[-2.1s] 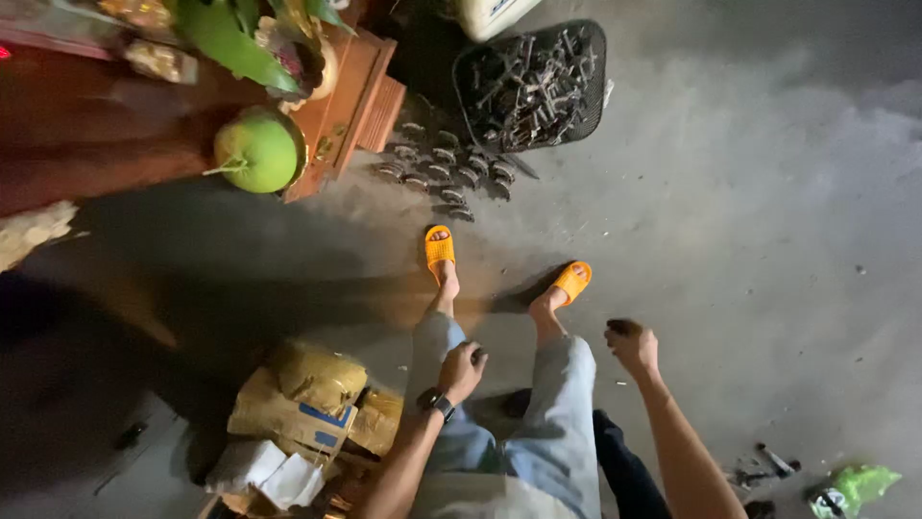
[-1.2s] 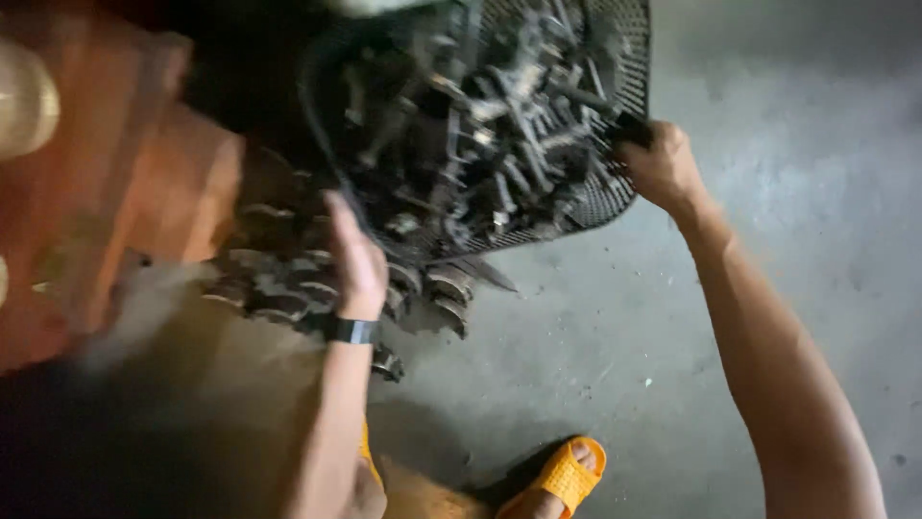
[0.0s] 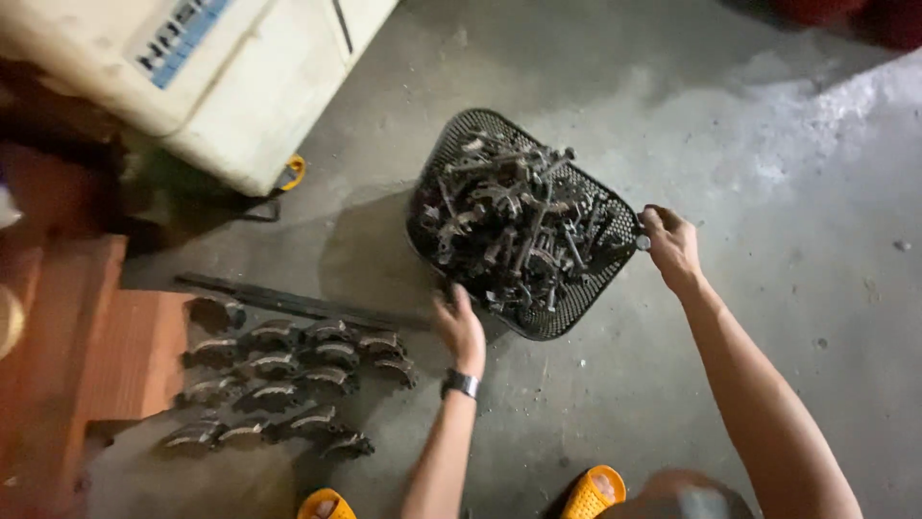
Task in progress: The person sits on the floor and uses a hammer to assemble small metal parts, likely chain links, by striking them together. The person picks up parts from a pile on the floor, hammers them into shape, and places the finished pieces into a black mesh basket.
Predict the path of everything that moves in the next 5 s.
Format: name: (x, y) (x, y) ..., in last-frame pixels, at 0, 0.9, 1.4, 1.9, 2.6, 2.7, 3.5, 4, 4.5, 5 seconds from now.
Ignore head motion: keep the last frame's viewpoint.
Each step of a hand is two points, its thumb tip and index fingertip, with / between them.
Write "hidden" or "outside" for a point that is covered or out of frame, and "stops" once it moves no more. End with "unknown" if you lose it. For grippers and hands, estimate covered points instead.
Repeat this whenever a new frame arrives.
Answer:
black mesh basket: (521, 223) (514, 233) (641, 238) (718, 237) (737, 194) (772, 171) (741, 245) (695, 268) (525, 311) (511, 307)
heap of dark metal parts: (511, 223) (483, 249) (580, 249) (706, 259) (669, 243) stops
left hand: (456, 289)/(433, 295) (407, 292)/(405, 282) (551, 246)/(533, 202) (687, 245)/(677, 210) (648, 270)/(632, 255) (780, 338)/(724, 267) (564, 265)/(561, 258) (465, 255)/(456, 253) (507, 229)/(497, 234) (469, 183)/(470, 181)
right hand: (648, 211)/(643, 209) (593, 271)/(588, 257) (646, 324)/(645, 314) (777, 334)/(771, 327) (760, 263)/(765, 238) (821, 263)/(820, 250) (802, 315)/(798, 317) (807, 289)/(793, 288) (693, 254)/(700, 260) (704, 257)/(702, 236)

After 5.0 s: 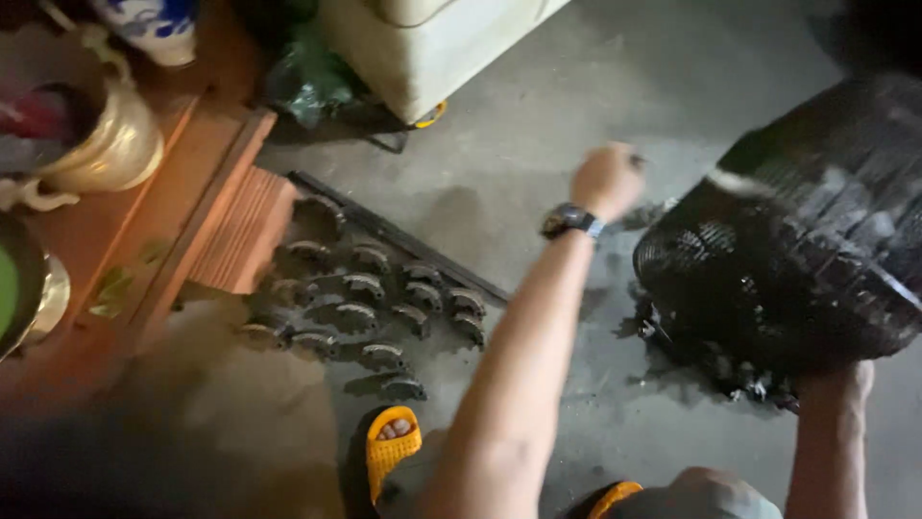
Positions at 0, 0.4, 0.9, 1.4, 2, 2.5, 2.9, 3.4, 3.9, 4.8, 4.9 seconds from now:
black mesh basket: (792, 231) (785, 189) (548, 170) (548, 191) (561, 213) (577, 216) (548, 205) (544, 189) (522, 212) (659, 221) (659, 221)
metal rod striking tool: hidden hidden hidden hidden hidden hidden hidden (342, 194) (447, 254) (730, 316) (760, 312)
left hand: (640, 161)/(636, 162) (535, 126)/(535, 130) (553, 207)/(536, 195) (357, 167)/(357, 164) (381, 133)/(378, 117) (373, 131)/(375, 130) (364, 117)/(364, 128) (345, 188)/(354, 200) (428, 271)/(432, 268) (796, 291)/(778, 270) (834, 269)/(823, 244)
right hand: (856, 303)/(849, 288) (858, 265)/(836, 259) (538, 268)/(548, 265) (526, 288)/(522, 266) (545, 315)/(538, 291) (559, 323)/(553, 297) (527, 307)/(521, 284) (528, 286)/(510, 261) (522, 293)/(520, 240) (721, 328)/(717, 313) (748, 321)/(756, 306)

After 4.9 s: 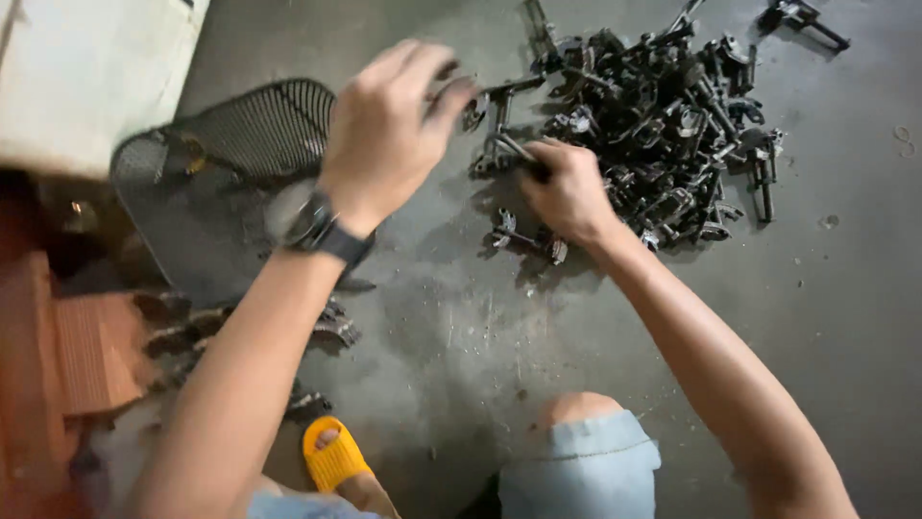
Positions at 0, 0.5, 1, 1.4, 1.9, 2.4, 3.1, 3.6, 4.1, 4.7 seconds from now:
metal rod striking tool: (527, 159) (544, 223) (494, 249) (513, 259) (486, 231) (524, 285) (536, 318) (511, 268) (497, 251) (543, 261)
metal clamp with long bolt: (521, 241) (525, 225) (442, 251) (423, 253) (411, 236) (450, 271) (435, 252) (441, 220) (436, 233) (300, 181)
left hand: (477, 92)/(455, 69) (450, 282)/(434, 272) (433, 230)/(463, 249) (409, 256)/(424, 263) (387, 228)/(416, 247) (457, 272)/(447, 277) (441, 284)/(427, 266) (458, 248)/(440, 256) (462, 264)/(447, 257) (459, 316)/(454, 287)
right hand: (522, 174)/(521, 154) (547, 231)/(547, 226) (484, 251)/(482, 239) (494, 245)/(490, 242) (477, 230)/(476, 215) (490, 286)/(490, 267) (539, 321)/(534, 314) (506, 277)/(511, 262) (501, 266)/(515, 272) (548, 258)/(545, 255)

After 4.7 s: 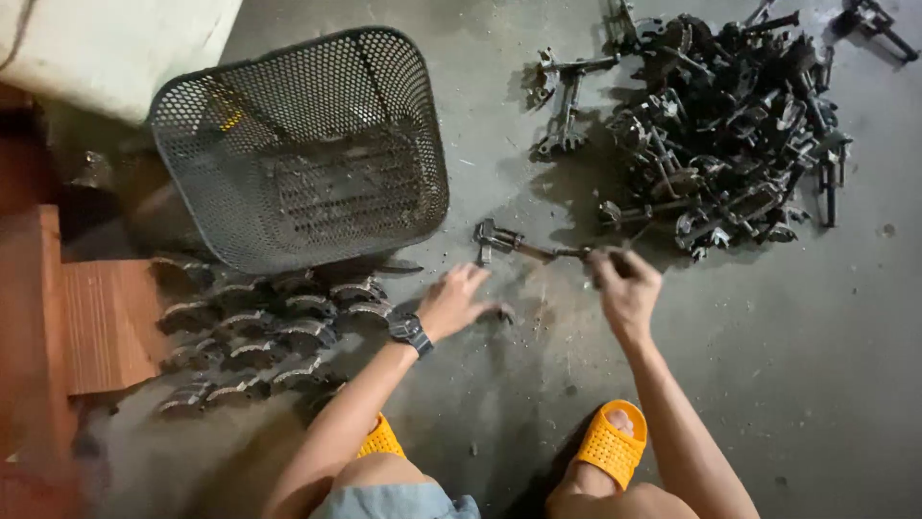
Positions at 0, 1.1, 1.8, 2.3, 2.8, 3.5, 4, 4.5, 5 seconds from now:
metal rod striking tool: (594, 258) (526, 238) (600, 271) (616, 242) (588, 243) (564, 254) (550, 229) (546, 249) (548, 253)
metal clamp with long bolt: hidden hidden hidden (558, 225) (499, 254) (486, 256) (486, 234) (492, 262) (500, 279)
curved metal clutch shoe: (497, 310) (476, 324) stops
left hand: (495, 310)/(490, 277) (477, 251)/(471, 248) (503, 266)/(497, 252) (520, 256)/(506, 221) (478, 266)/(490, 271) (478, 284)/(471, 248) (476, 253)/(460, 226) (490, 262)/(477, 258) (497, 255)/(481, 268)
right hand: (599, 255)/(595, 251) (530, 254)/(547, 270) (588, 262)/(588, 252) (603, 246)/(605, 242) (578, 217)/(573, 227) (535, 234)/(539, 247) (533, 221)/(538, 224) (548, 253)/(538, 226) (520, 305)/(536, 275)

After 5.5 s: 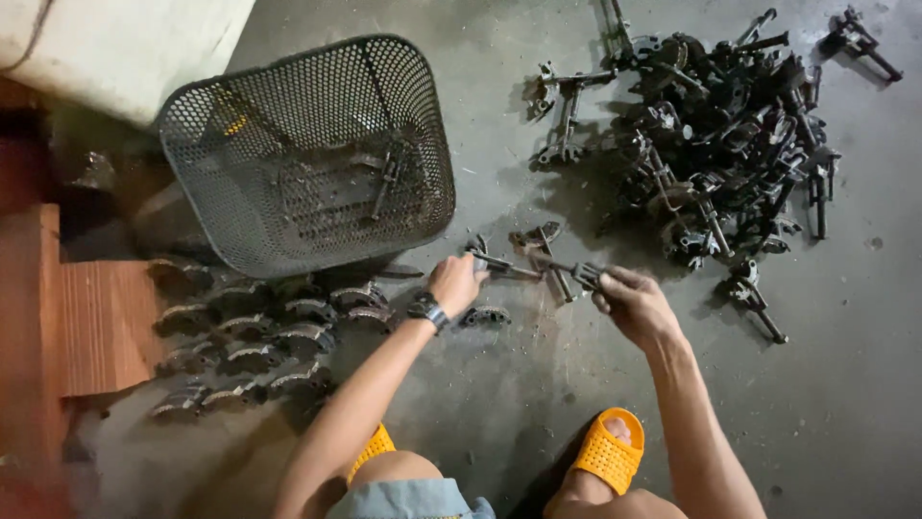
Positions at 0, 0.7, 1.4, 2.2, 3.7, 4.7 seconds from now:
metal rod striking tool: (579, 274) (598, 256) (586, 251) (604, 241) (568, 282) (597, 314)
metal clamp with long bolt: (497, 265) (508, 275) (430, 226) (304, 194) stops
metal clamp with long bolt: (547, 257) (547, 257) (547, 257) (516, 294) (512, 282) (514, 256)
curved metal clutch shoe: hidden (487, 294) (445, 353) stops
left hand: (486, 272)/(474, 275) (490, 284)/(484, 260) (413, 237)/(403, 241) (493, 250)/(513, 271) (506, 256)/(482, 266) (503, 247)/(505, 264)
right hand: (606, 274)/(594, 274) (598, 265)/(598, 261) (569, 259)/(580, 252) (581, 251)/(568, 238) (526, 291)/(536, 273) (591, 316)/(597, 332)

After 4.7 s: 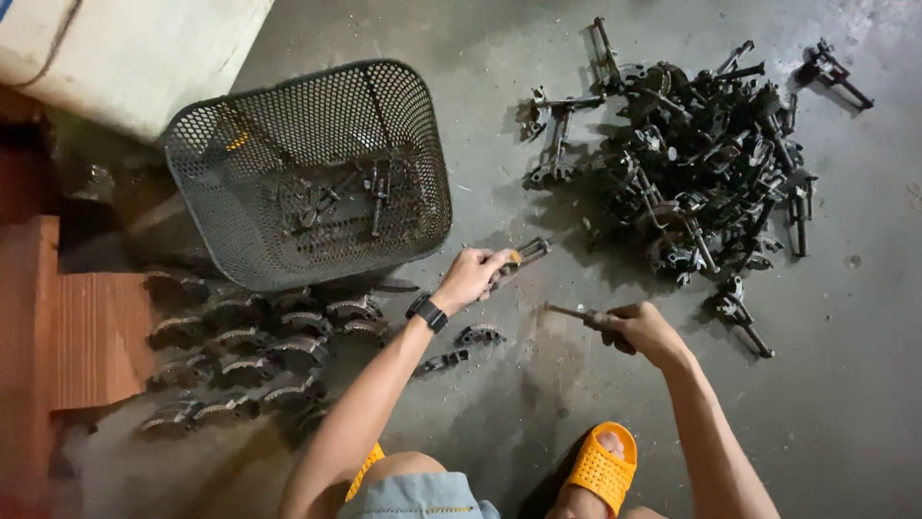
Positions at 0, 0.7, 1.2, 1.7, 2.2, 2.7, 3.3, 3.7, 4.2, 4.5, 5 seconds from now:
metal rod striking tool: (598, 320) (563, 274) (537, 238) (531, 250) (542, 248) (573, 259) (576, 252) (565, 240) (599, 244) (561, 266) (557, 251)
metal clamp with long bolt: (519, 259) (512, 238) (515, 242) (511, 239) (511, 247) (516, 249) (523, 251) (504, 235) (505, 246) (500, 245) (493, 245)
left hand: (507, 254)/(508, 271) (500, 243)/(496, 267) (500, 249)/(500, 262) (490, 251)/(491, 274) (503, 253)/(496, 268) (513, 262)/(497, 268) (514, 257)/(510, 276) (496, 253)/(490, 273) (490, 259)/(489, 276) (488, 267)/(478, 254) (477, 263)/(472, 270)
right hand: (592, 322)/(599, 338) (559, 274)/(565, 267) (539, 264)/(556, 274) (537, 268)/(546, 271) (548, 271)/(556, 279) (575, 274)/(575, 286) (580, 269)/(570, 276) (565, 261)/(573, 277) (593, 261)/(586, 259) (569, 281)/(565, 290) (558, 270)/(562, 287)

